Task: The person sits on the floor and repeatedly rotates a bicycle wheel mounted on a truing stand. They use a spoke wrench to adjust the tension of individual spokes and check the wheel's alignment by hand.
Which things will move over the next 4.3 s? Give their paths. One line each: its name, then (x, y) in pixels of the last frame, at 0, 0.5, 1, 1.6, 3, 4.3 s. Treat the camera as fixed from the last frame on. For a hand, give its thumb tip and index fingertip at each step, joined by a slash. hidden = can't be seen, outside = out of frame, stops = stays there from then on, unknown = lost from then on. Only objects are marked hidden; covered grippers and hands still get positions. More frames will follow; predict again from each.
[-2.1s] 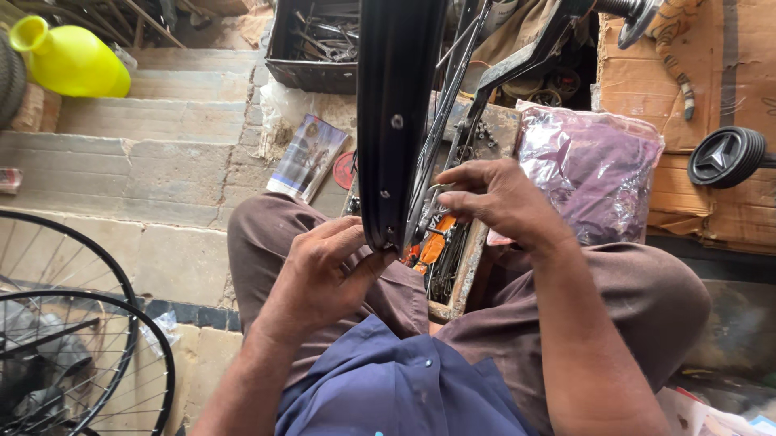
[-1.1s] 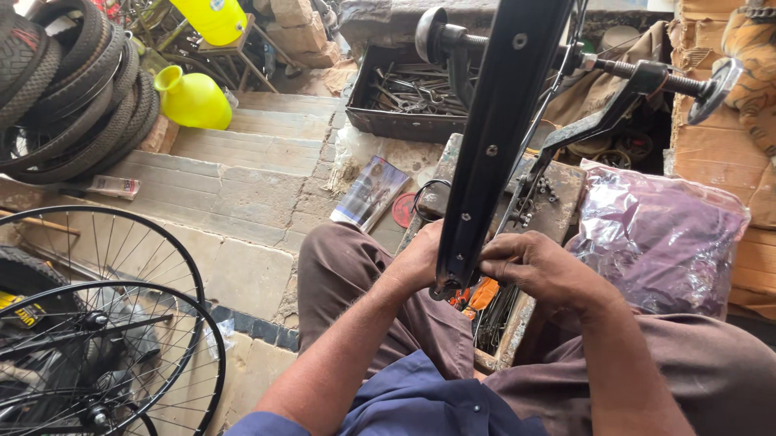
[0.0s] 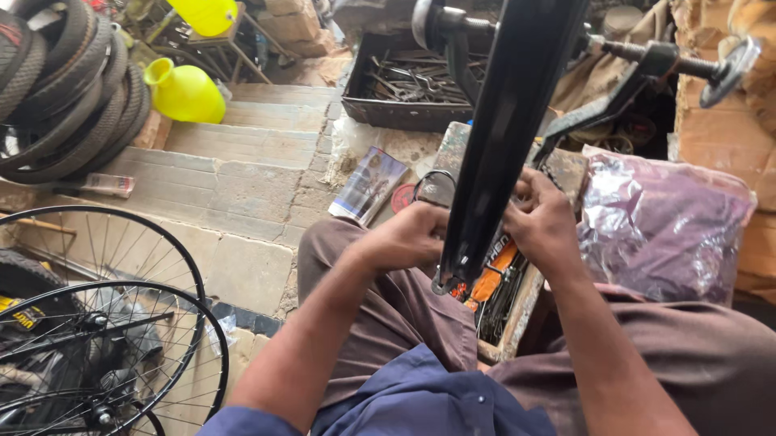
black spoked bicycle wheel: (509, 133) (452, 146) (435, 150) (429, 148) (547, 109) (462, 138)
left hand: (468, 253)/(473, 244) (452, 234)/(462, 224) (459, 256)/(471, 238) (469, 251)/(451, 242) (469, 259)/(493, 231) (420, 202)/(428, 187)
right hand: (496, 188)/(506, 172) (487, 186)/(515, 151) (472, 189)/(490, 161) (476, 190)/(485, 173) (507, 194)/(513, 181) (464, 249)/(457, 225)

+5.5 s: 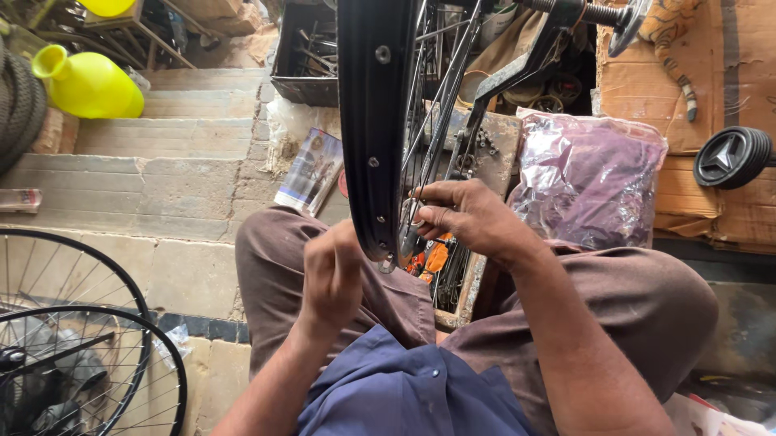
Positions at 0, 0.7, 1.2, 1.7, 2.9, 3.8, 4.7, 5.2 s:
black spoked bicycle wheel: (388, 127) (352, 123) (362, 127) (324, 126) (398, 126) (396, 131) (381, 125) (361, 126)
round metal spoke wrench: (415, 214) hidden hidden hidden (519, 143) (482, 156) (447, 183) (406, 213)
left hand: (365, 233)/(379, 236) (410, 218)/(404, 220) (417, 234)/(392, 214) (401, 229)/(411, 207) (384, 233)/(378, 217) (393, 259)/(394, 245) (364, 222)/(353, 214) (404, 214)/(405, 179)
right hand: (421, 212)/(413, 198) (422, 164)/(440, 135) (422, 157)/(438, 133) (415, 171)/(420, 151) (512, 139)/(506, 130) (496, 152)/(488, 138) (453, 181)/(449, 165) (414, 213)/(403, 200)

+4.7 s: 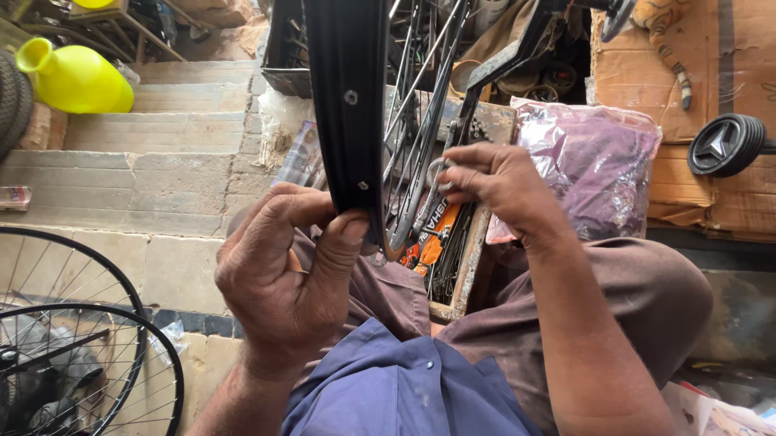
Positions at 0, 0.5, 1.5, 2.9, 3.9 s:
black spoked bicycle wheel: (370, 115) (353, 117) (364, 125) (336, 127) (380, 133)
round metal spoke wrench: (441, 174) (400, 206) hidden (385, 226) hidden
left hand: (354, 214)/(343, 206) (398, 207)/(398, 171) (418, 215)/(412, 190) (366, 222)/(396, 215) (364, 171)/(369, 177)
right hand: (447, 172)/(442, 157) (407, 205)/(397, 193) (440, 183)/(432, 175) (410, 159)/(405, 150) (433, 142)/(445, 126)

